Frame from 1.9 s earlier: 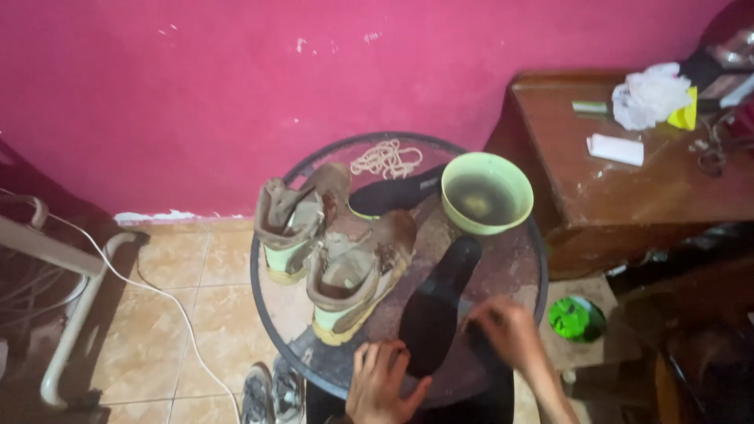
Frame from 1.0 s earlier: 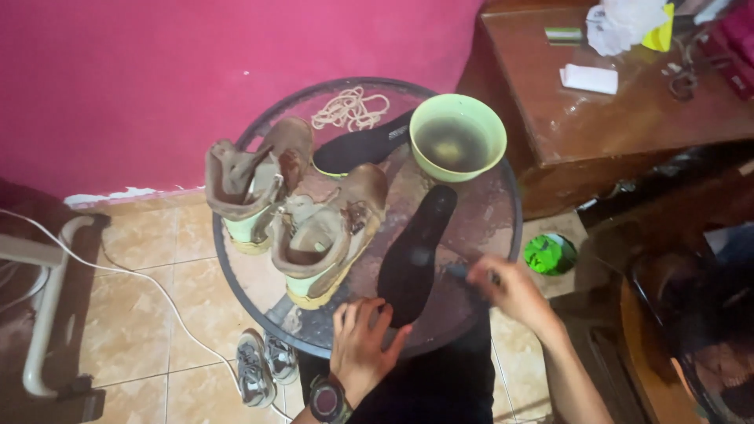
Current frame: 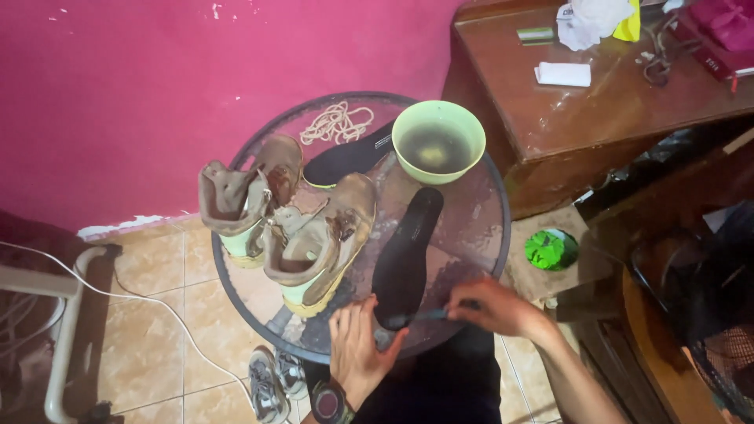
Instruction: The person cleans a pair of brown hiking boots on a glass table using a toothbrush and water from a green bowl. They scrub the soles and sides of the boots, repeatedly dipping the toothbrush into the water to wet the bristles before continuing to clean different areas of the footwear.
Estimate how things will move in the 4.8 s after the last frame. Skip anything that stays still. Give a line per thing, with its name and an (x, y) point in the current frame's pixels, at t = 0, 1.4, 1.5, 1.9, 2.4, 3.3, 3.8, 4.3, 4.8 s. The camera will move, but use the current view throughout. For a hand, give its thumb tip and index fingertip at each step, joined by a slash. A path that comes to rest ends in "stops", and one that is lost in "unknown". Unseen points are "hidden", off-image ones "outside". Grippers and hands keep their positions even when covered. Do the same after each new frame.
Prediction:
blue toothbrush: (434, 314) (442, 301) (441, 318) (451, 288) (440, 268) (429, 259) (443, 212) (450, 207) (457, 227)
left hand: (405, 326)/(375, 300) (403, 325)/(380, 299) (402, 324)/(380, 298) (399, 325)/(379, 298) (400, 325)/(379, 299) (400, 326)/(382, 309) (400, 325)/(382, 309) (402, 326)/(383, 313) (403, 326)/(383, 323)
right hand: (448, 317)/(454, 319) (462, 307)/(460, 307) (462, 323)/(464, 323) (479, 297)/(476, 300) (459, 278)/(459, 278) (446, 268)/(445, 269) (459, 223)/(460, 226) (464, 220)/(469, 226) (472, 243)/(473, 249)

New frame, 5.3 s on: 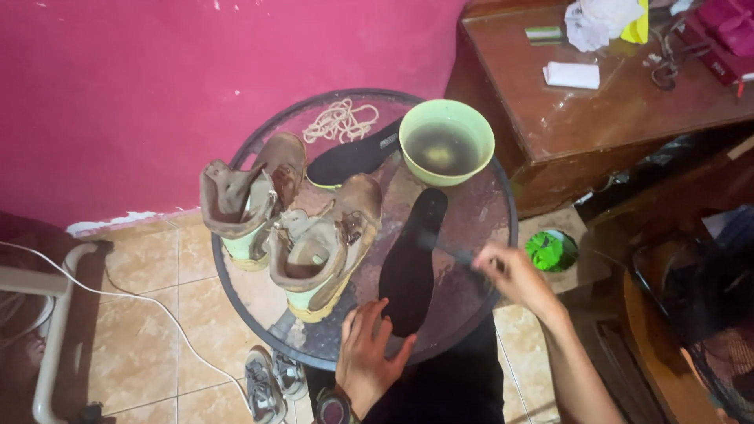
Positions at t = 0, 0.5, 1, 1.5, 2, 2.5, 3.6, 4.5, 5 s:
blue toothbrush: (457, 253) (459, 262) (451, 310) (445, 297) (448, 253) (401, 239) (349, 65) (343, 112) (342, 117)
black insole: (410, 261) (410, 263) (409, 262) (411, 264) (417, 265) (416, 268) (336, 123) (356, 149) (357, 152)
left hand: (412, 332)/(391, 326) (411, 332)/(390, 322) (411, 331)/(386, 306) (409, 332)/(390, 310) (396, 332)/(391, 313) (392, 332)/(391, 333) (396, 333)/(388, 326) (392, 328)/(390, 326) (390, 325)/(390, 327)
right hand: (480, 269)/(477, 270) (478, 275)/(474, 275) (475, 316)/(474, 316) (469, 304)/(463, 303) (467, 267)/(465, 265) (412, 257)/(407, 250) (364, 94)/(372, 92) (368, 118)/(356, 115) (360, 125)/(367, 118)

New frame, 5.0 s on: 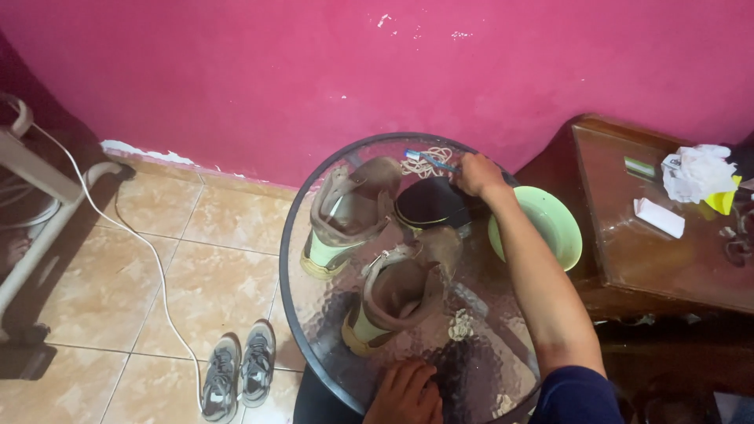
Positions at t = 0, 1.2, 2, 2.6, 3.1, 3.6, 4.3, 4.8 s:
blue toothbrush: (436, 163) (542, 229) (590, 255) (586, 256) (581, 257) (567, 267) (563, 268) (568, 271)
brown hiking boot: (402, 289) (402, 289) (421, 286) (468, 300) (501, 306) stops
brown hiking boot: (350, 214) (350, 214) (350, 214) (350, 214) (350, 214) (350, 214) (350, 215) (382, 265)
left hand: (437, 393)/(432, 392) (439, 396)/(435, 373) (412, 336)/(381, 324) (479, 358)/(427, 306) (522, 365)/(456, 318) (521, 382)/(460, 314) (364, 271)/(311, 223) (401, 346)/(351, 284)
right hand: (451, 178)/(457, 173) (560, 246)/(561, 242) (597, 281)/(598, 273) (591, 283)/(597, 276) (588, 285)/(590, 275) (578, 289)/(579, 279) (569, 293)/(572, 283) (573, 299)/(577, 287)

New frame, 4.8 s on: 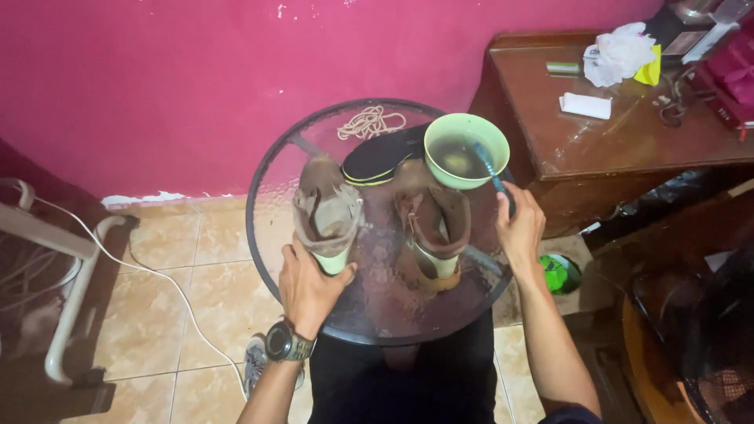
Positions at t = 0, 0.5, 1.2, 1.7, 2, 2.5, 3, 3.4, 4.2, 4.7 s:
blue toothbrush: (491, 172) (490, 171) (482, 171) (483, 181) (510, 247) (371, 301) (368, 308) (372, 292) (370, 287) (371, 284)
brown hiking boot: (328, 214) (335, 220) (346, 234) stops
left hand: (353, 272)/(298, 233) (366, 273)/(305, 220) (352, 283)/(318, 223) (331, 276)/(323, 223) (313, 248)/(331, 213) (322, 256)/(324, 212) (326, 252)/(326, 212) stops
right hand: (502, 195)/(503, 183) (499, 196)/(500, 183) (491, 197)/(491, 184) (493, 203)/(492, 192) (516, 254)/(515, 247) (401, 310)/(393, 305) (402, 311)/(397, 315) (409, 302)/(413, 309) (427, 299)/(396, 279) (419, 292)/(399, 281)

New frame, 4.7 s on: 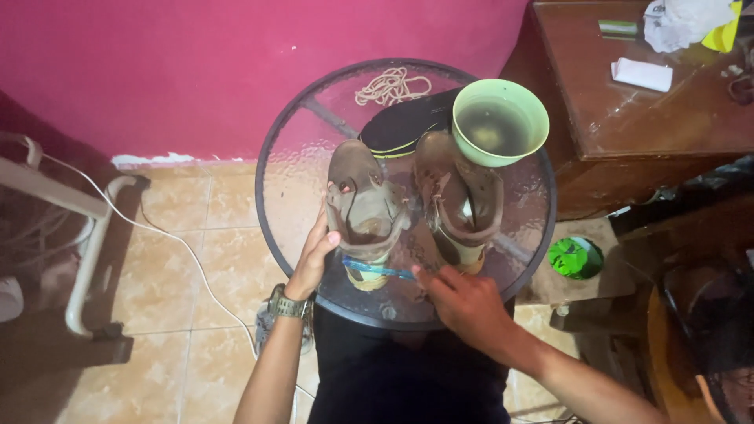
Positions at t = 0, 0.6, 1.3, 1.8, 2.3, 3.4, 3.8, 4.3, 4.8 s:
blue toothbrush: (386, 271) (383, 286) (389, 289) (387, 287) (394, 274) (384, 287) (397, 270) (383, 276) (373, 277)
left hand: (339, 231)/(335, 189) (337, 232)/(334, 188) (335, 233)/(336, 188) (330, 235)/(347, 210) (328, 238)/(345, 213) (328, 236)/(343, 199) (355, 224)/(334, 186) (329, 233)/(332, 232) (309, 226)/(315, 228)
right hand: (438, 282)/(418, 269) (433, 297)/(405, 282) (447, 295)/(411, 282) (444, 295)/(412, 279) (443, 278)/(415, 266) (430, 293)/(409, 281) (436, 278)/(425, 267) (431, 281)/(411, 270) (413, 286)/(415, 293)

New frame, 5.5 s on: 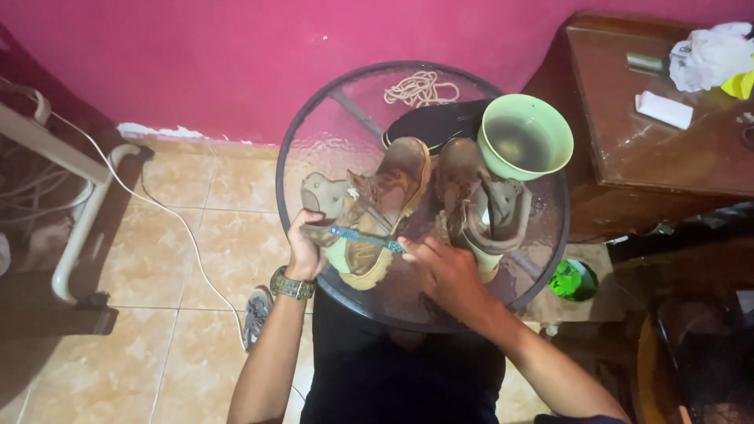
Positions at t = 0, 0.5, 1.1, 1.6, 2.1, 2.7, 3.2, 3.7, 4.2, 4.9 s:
blue toothbrush: (365, 238) (362, 250) (358, 252) (360, 256) (371, 256) (378, 255) (369, 247) (389, 195) (385, 209) (385, 217)
left hand: (320, 204)/(330, 209) (320, 217)/(329, 222) (319, 221)/(326, 227) (322, 226)/(327, 223) (313, 220)/(314, 228) (313, 217)/(313, 225) (314, 219)/(312, 229) (317, 220)/(314, 229) stops
right hand: (415, 259)/(401, 248) (412, 266)/(399, 265) (405, 278)/(391, 250) (416, 280)/(394, 255) (417, 274)/(404, 273) (419, 270)/(421, 276) (408, 263)/(404, 265) (424, 226)/(421, 221) (414, 241)/(406, 221) (415, 252)/(412, 232)

